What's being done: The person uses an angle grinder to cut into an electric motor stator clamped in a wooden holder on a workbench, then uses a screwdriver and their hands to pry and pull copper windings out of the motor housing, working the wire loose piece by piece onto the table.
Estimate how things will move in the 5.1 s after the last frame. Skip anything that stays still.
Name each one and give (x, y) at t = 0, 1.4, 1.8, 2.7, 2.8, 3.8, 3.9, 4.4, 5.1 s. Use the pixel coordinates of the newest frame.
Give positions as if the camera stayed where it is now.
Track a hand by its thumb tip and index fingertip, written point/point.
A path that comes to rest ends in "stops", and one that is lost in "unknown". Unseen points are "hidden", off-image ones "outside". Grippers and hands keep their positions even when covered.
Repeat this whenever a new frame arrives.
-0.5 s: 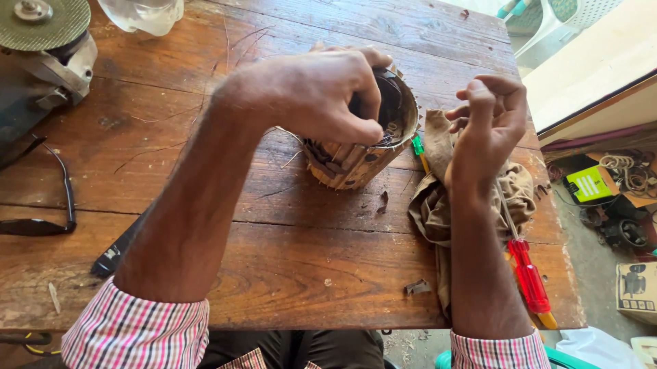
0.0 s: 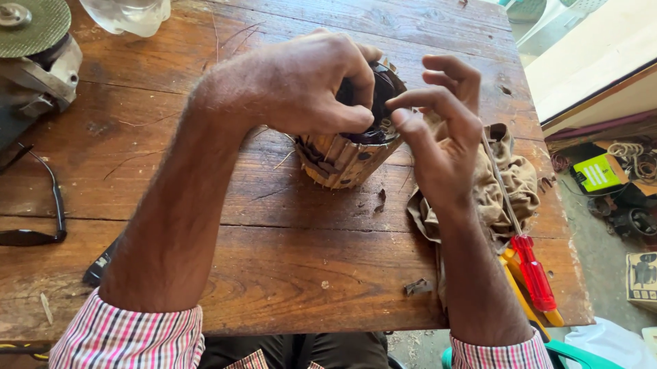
thin copper wire strand: hidden (368, 116) (365, 114) (373, 108) (374, 107) (389, 98) (391, 88) (392, 77) (418, 77)
left hand: (361, 120)/(353, 122) (347, 112)/(349, 103) (345, 114)/(347, 102) (358, 107)/(353, 95) (358, 106)/(353, 94) (360, 110)/(362, 92) (363, 106)/(362, 88) (372, 97)/(376, 54) (397, 88)/(400, 65)
right hand: (400, 114)/(400, 110) (387, 121)/(383, 124) (384, 119)/(380, 120) (385, 117)/(383, 123) (381, 117)/(382, 124) (415, 105)/(411, 112) (408, 108)/(402, 109) (390, 110)/(403, 110) (393, 106)/(380, 114)

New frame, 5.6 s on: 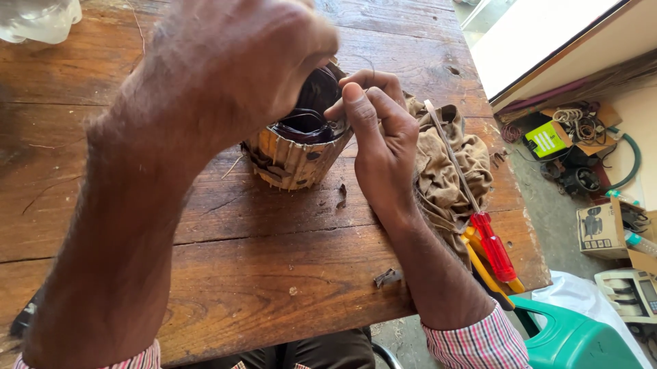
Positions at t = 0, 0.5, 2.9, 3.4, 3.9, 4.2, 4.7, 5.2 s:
thin copper wire strand: (364, 62) (371, 53) (417, 27) (418, 21) (420, 12) (410, 15) (388, 19) (368, 24)
left hand: (316, 60)/(316, 53) (357, 80)/outside unknown
right hand: (351, 94)/(330, 115) (360, 93)/(342, 123) (437, 61)/(418, 61) (414, 65)/(390, 69) (418, 71)/(427, 35) (407, 71)/(396, 55) (399, 78)/(393, 62) (389, 69)/(379, 61)

